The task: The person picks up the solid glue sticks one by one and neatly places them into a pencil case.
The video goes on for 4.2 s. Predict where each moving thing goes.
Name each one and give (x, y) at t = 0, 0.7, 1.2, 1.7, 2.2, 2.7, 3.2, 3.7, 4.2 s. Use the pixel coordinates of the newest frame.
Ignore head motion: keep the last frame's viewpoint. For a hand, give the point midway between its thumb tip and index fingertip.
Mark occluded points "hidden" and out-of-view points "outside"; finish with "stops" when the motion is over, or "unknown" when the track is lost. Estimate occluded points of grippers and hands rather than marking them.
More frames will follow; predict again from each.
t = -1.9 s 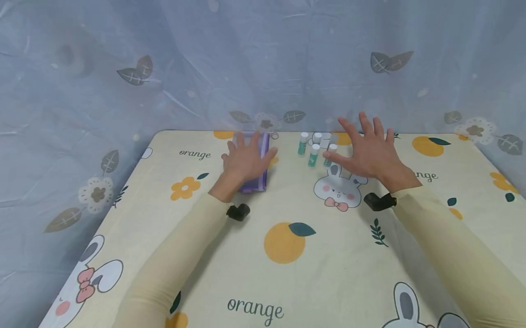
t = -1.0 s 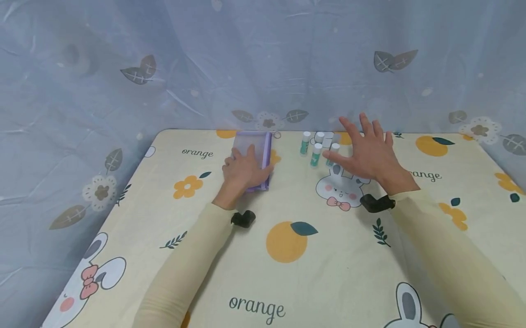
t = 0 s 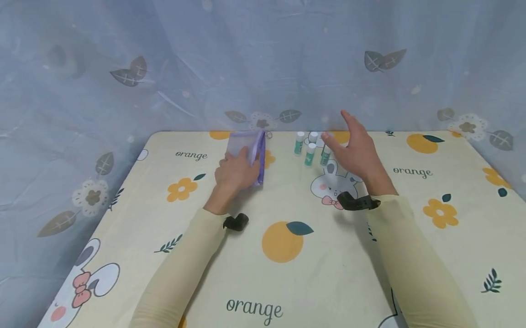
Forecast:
right hand: (332, 121) (335, 119) (334, 120) (334, 125) (333, 135) (328, 142) (325, 147) stops

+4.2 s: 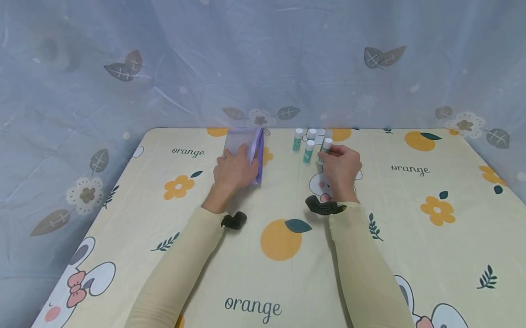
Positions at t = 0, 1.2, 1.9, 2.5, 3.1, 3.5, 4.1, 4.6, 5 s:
green glue stick with white cap: (325, 151) (326, 147) (328, 141) (329, 138) (329, 138) (330, 136) (331, 135) (331, 132) (332, 130)
right hand: (323, 148) (325, 144) (327, 137) (329, 134) (328, 132) (330, 131) (329, 130) (332, 128) (332, 126)

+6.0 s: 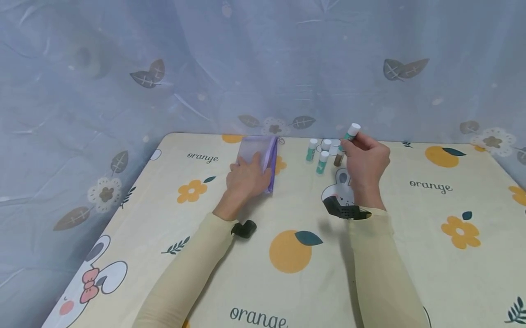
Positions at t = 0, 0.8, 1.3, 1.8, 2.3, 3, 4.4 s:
green glue stick with white cap: (348, 138) (345, 135) (341, 135) (334, 135) (330, 135) (319, 136) (306, 135)
right hand: (348, 134) (344, 131) (341, 130) (334, 131) (330, 131) (318, 131) (305, 132)

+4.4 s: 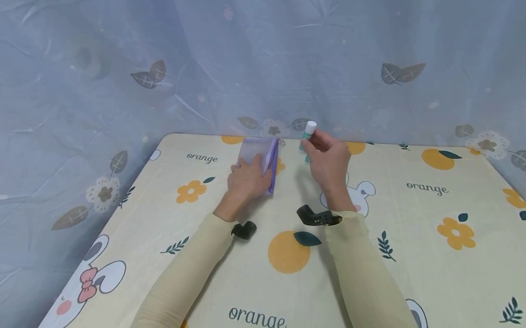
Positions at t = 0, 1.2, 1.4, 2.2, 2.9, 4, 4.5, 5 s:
green glue stick with white cap: (306, 137) (292, 147) (287, 149) (280, 160) (277, 165) (276, 164) (272, 161) (262, 161)
right hand: (305, 133) (290, 146) (286, 148) (279, 159) (277, 165) (275, 164) stops

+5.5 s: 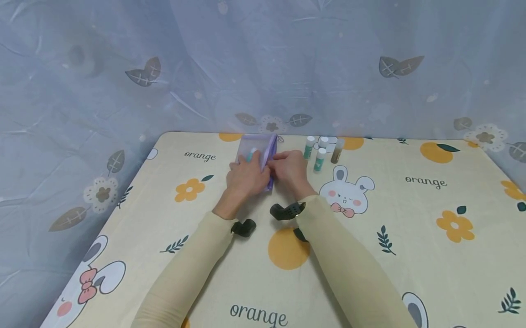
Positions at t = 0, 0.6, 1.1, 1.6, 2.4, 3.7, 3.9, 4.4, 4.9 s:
right hand: (270, 160) (273, 154) (278, 139) (297, 128) (323, 128) (320, 147) (318, 151) stops

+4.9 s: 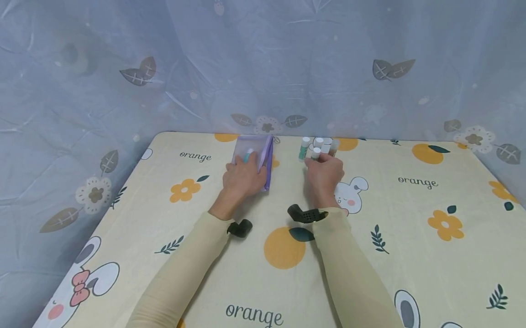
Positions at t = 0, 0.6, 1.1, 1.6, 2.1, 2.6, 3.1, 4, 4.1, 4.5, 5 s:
green glue stick with white cap: (315, 158) (309, 153) (302, 150) (298, 149) (295, 148) (291, 147) (287, 147) (279, 150) (278, 150) (276, 153) (273, 157)
right hand: (311, 154) (304, 151) (297, 147) (294, 144) (291, 144) (286, 143) (281, 144) (274, 148) (274, 148) (273, 150) (270, 154)

